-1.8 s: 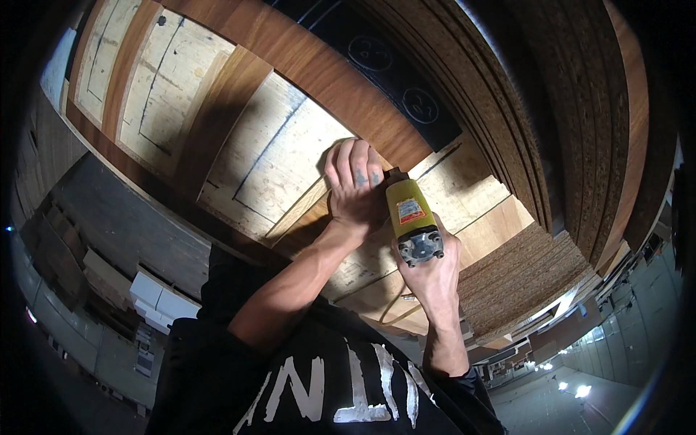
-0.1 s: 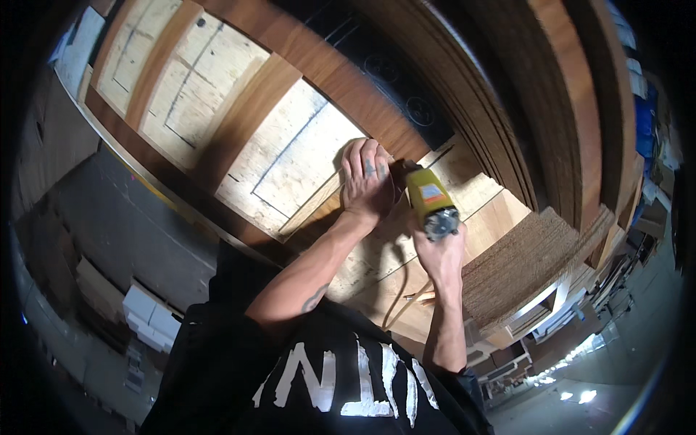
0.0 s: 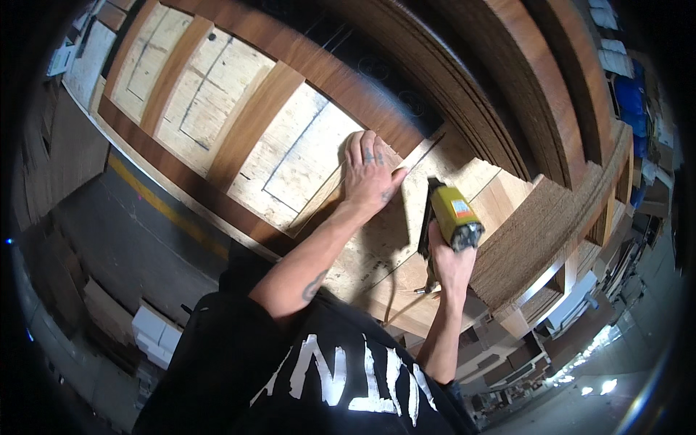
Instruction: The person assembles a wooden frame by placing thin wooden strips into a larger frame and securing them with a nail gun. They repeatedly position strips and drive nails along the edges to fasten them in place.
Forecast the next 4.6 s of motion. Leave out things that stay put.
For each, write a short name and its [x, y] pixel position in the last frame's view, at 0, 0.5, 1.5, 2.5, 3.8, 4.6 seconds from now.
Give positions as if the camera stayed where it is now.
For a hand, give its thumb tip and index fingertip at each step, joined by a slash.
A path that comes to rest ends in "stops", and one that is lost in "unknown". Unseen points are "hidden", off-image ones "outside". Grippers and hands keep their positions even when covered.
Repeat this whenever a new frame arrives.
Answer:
yellow pneumatic nail gun: [452, 215] [385, 263] [329, 119] [329, 113] [319, 111] [231, 46]
left hand: [400, 169]/[375, 136] [291, 115]/[267, 78] [299, 118]/[291, 81] [297, 119]/[284, 87] [219, 61]/[214, 29] [220, 72]/[211, 36]
right hand: [431, 227]/[439, 219] [364, 269]/[375, 263] [308, 142]/[328, 125] [311, 140]/[333, 113] [294, 124]/[321, 127] [210, 67]/[232, 47]

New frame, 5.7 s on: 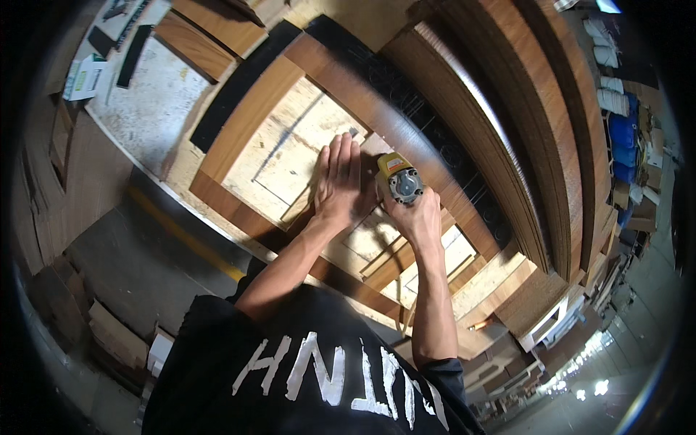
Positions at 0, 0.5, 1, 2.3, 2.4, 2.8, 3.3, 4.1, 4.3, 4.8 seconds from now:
yellow pneumatic nail gun: [398, 177] [410, 188] [334, 117] [331, 101] [331, 99] [339, 127] [382, 338] [416, 335] [424, 331] [423, 332]
left hand: [371, 179]/[354, 143] [286, 122]/[279, 84] [290, 134]/[284, 97] [292, 132]/[286, 99] [292, 132]/[286, 100] [289, 122]/[283, 88] [314, 123]/[312, 91] [394, 318]/[413, 305] stops
right hand: [389, 196]/[400, 188] [393, 198]/[404, 197] [314, 144]/[341, 123] [314, 126]/[328, 103] [314, 124]/[327, 100] [317, 151]/[341, 135] [366, 338]/[372, 334] [411, 342]/[417, 335] [416, 340]/[422, 332] [417, 339]/[423, 332]

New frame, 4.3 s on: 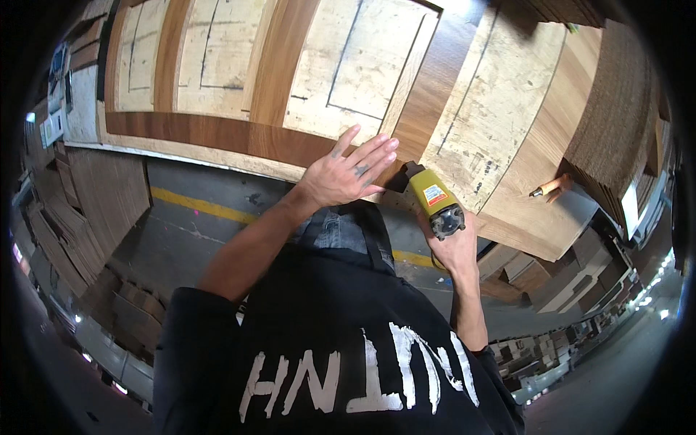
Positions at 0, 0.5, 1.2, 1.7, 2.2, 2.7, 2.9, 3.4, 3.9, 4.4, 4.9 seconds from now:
yellow pneumatic nail gun: [434, 198] [432, 199] [432, 193] [425, 191] [388, 194] [314, 171] [362, 193] [576, 308] [203, 107] hidden hidden
left hand: [379, 190]/[391, 153] [378, 192]/[393, 154] [377, 188]/[378, 137] [370, 170]/[379, 134] [273, 163]/[275, 117] [275, 164]/[278, 123] [276, 158]/[278, 120] [452, 303]/[483, 215] [209, 123]/[215, 74] [62, 117]/[79, 93] [85, 99]/[89, 91]
right hand: [423, 219]/[431, 201] [423, 217]/[433, 201] [427, 212]/[434, 201] [418, 210]/[426, 197] [375, 215]/[386, 197] [306, 192]/[320, 167] [338, 215]/[360, 196] [592, 318]/[591, 246] [59, 273]/[152, 59] unknown

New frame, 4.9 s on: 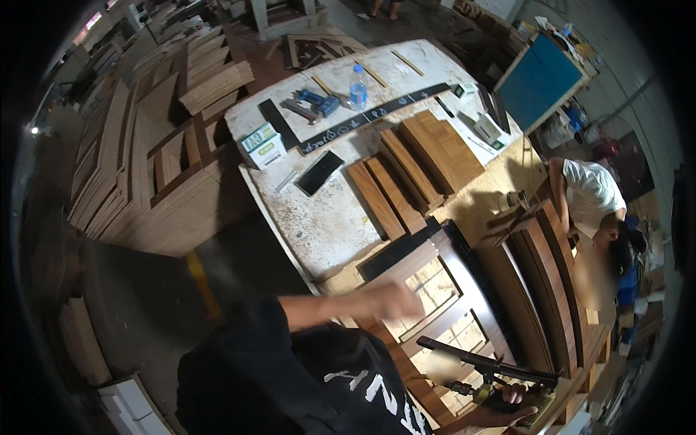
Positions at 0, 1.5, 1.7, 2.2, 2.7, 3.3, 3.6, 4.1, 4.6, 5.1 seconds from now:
yellow pneumatic nail gun: [511, 391] [505, 429] [508, 424] [520, 431] [519, 415] outside [484, 418] [477, 421] [461, 433] [471, 427]
silver strip of nails: [286, 181] [520, 427] [521, 427] hidden hidden hidden hidden hidden hidden hidden
left hand: [408, 303]/[411, 299] [510, 427]/[520, 420] [513, 426]/[519, 421] [440, 291]/[462, 300] [502, 328]/[516, 323] [424, 309]/[423, 303] [424, 388]/[434, 377] [452, 404]/[461, 388] stops
right hand: [537, 407]/[520, 399] outside/[512, 417] outside/[513, 414] outside/[524, 433] [509, 431]/[518, 405] [484, 434]/outside [476, 420]/[472, 423] [470, 425]/[470, 423] outside/[460, 434] [467, 433]/[471, 428]

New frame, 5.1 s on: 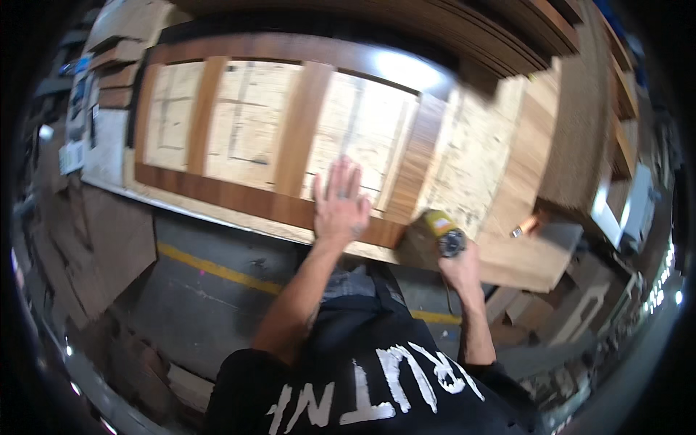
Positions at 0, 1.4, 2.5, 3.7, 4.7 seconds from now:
yellow pneumatic nail gun: [444, 233] [467, 224] [430, 249] [432, 249] [423, 246]
left hand: [366, 199]/[356, 165] [175, 80]/[166, 64] [303, 147]/[271, 126] stops
right hand: [439, 247]/[445, 234] [457, 225]/[466, 228] [422, 270]/[429, 251] [426, 268]/[432, 256] [419, 265]/[424, 253]

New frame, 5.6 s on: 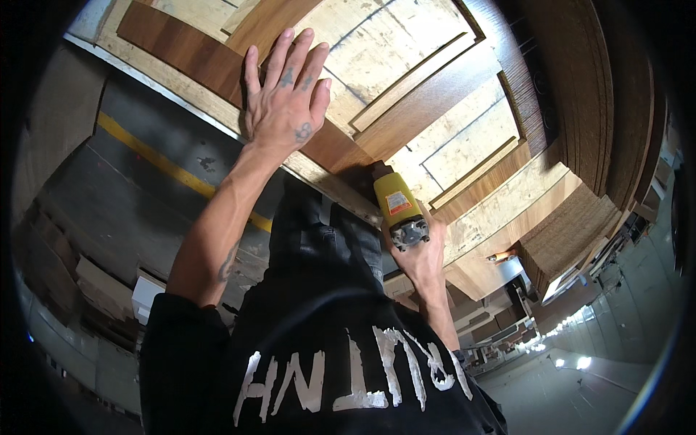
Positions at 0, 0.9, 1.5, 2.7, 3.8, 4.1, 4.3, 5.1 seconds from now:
yellow pneumatic nail gun: [398, 207] [399, 208] [398, 201] [404, 227] [275, 106] [279, 107] stops
left hand: [324, 83]/[325, 48] [328, 85]/[329, 49] [329, 86]/[326, 48] [337, 185]/[354, 147] outside stops
right hand: [387, 227]/[398, 202] [385, 226]/[397, 202] [390, 230]/[400, 191] [388, 241]/[399, 224] [256, 128]/[276, 110] [260, 130]/[285, 110] [262, 132]/[284, 105] [257, 135]/[284, 113]

